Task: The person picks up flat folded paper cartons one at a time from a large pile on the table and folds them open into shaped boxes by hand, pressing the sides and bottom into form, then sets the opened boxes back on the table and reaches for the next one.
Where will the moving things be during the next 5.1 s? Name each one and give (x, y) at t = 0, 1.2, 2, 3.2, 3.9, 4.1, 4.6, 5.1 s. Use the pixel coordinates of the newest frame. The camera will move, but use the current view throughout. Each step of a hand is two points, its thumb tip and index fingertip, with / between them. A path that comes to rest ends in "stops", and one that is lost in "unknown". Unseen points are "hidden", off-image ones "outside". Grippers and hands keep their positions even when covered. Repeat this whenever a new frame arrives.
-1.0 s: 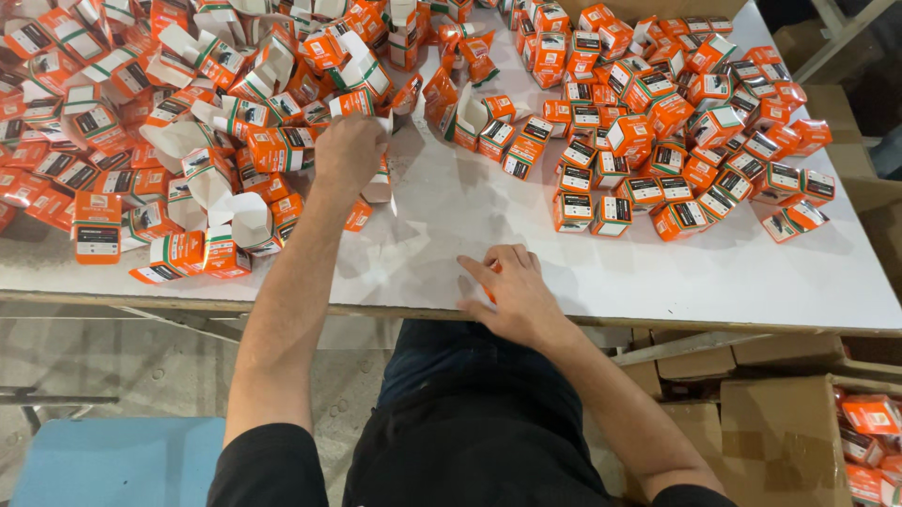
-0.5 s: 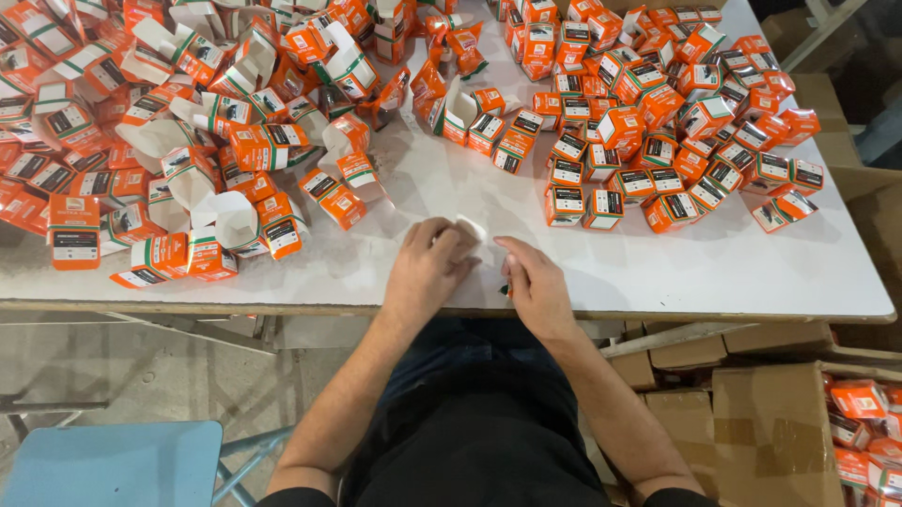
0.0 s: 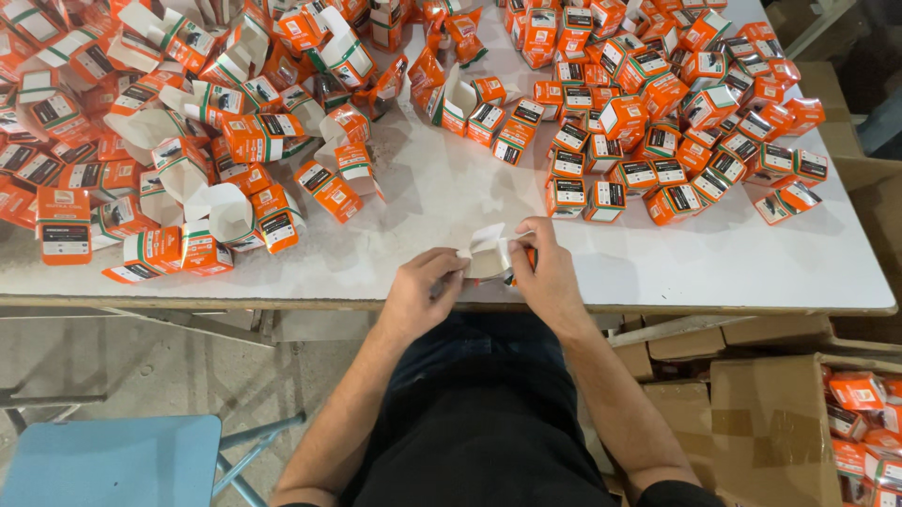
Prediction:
orange and white carton: (486, 258) (481, 246) (487, 248) (479, 262) (635, 147) stops
orange and white carton: (355, 166) (355, 166) (355, 166) (355, 166) (355, 166) (355, 166) (356, 182) (464, 222)
small orange wrapped part: (526, 259) (482, 245) (487, 252) hidden hidden hidden hidden hidden
small orange wrapped part: (386, 83) (386, 83) (386, 83) (386, 83) (402, 65) (458, 157) (489, 275) (526, 274)
left hand: (464, 274)/(466, 260) (486, 274)/(478, 245) (476, 275)/(472, 257) (476, 287)/(472, 273) (396, 55)/(398, 38) (448, 161)/(444, 140) (349, 180)/(371, 160) (440, 224)/(444, 207)
right hand: (511, 245)/(523, 228) (491, 261)/(492, 246) (491, 273)/(507, 232) (489, 296)/(481, 268) (602, 213)/(609, 193) (504, 265)/(520, 223) (471, 282)/(480, 256) (512, 258)/(505, 242)

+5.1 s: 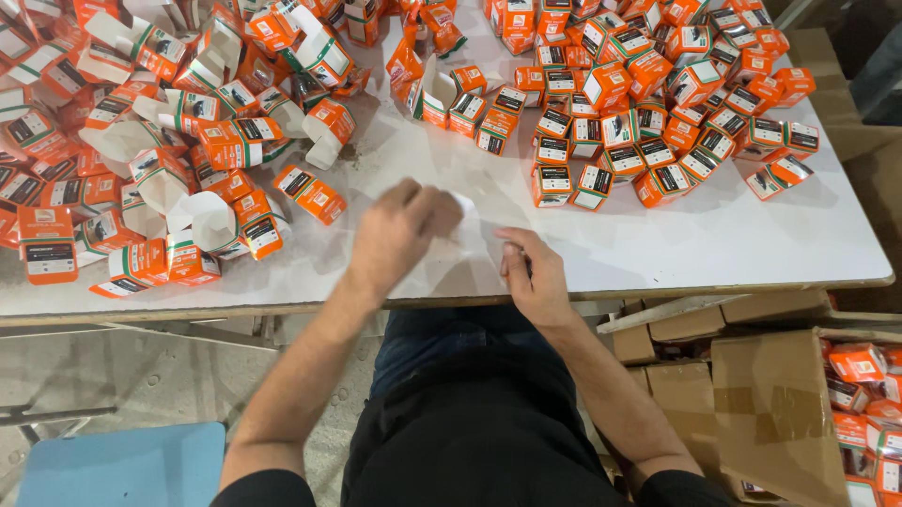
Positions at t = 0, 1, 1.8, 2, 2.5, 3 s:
orange and white carton: (450, 215) (472, 247) (471, 247) (472, 247) (476, 241) (478, 239)
small orange wrapped part: (519, 263) (505, 264) (478, 250) (479, 240) (472, 248) (483, 243)
left hand: (428, 219)/(431, 201) (483, 273)/(465, 239) (487, 275)/(474, 237) (484, 274)/(471, 234) (482, 268)/(462, 237) (477, 270)/(472, 249)
right hand: (505, 248)/(497, 233) (490, 280)/(513, 243) (485, 269)/(483, 232) (487, 257)/(485, 236) (481, 265)/(483, 237) (486, 266)/(491, 228)

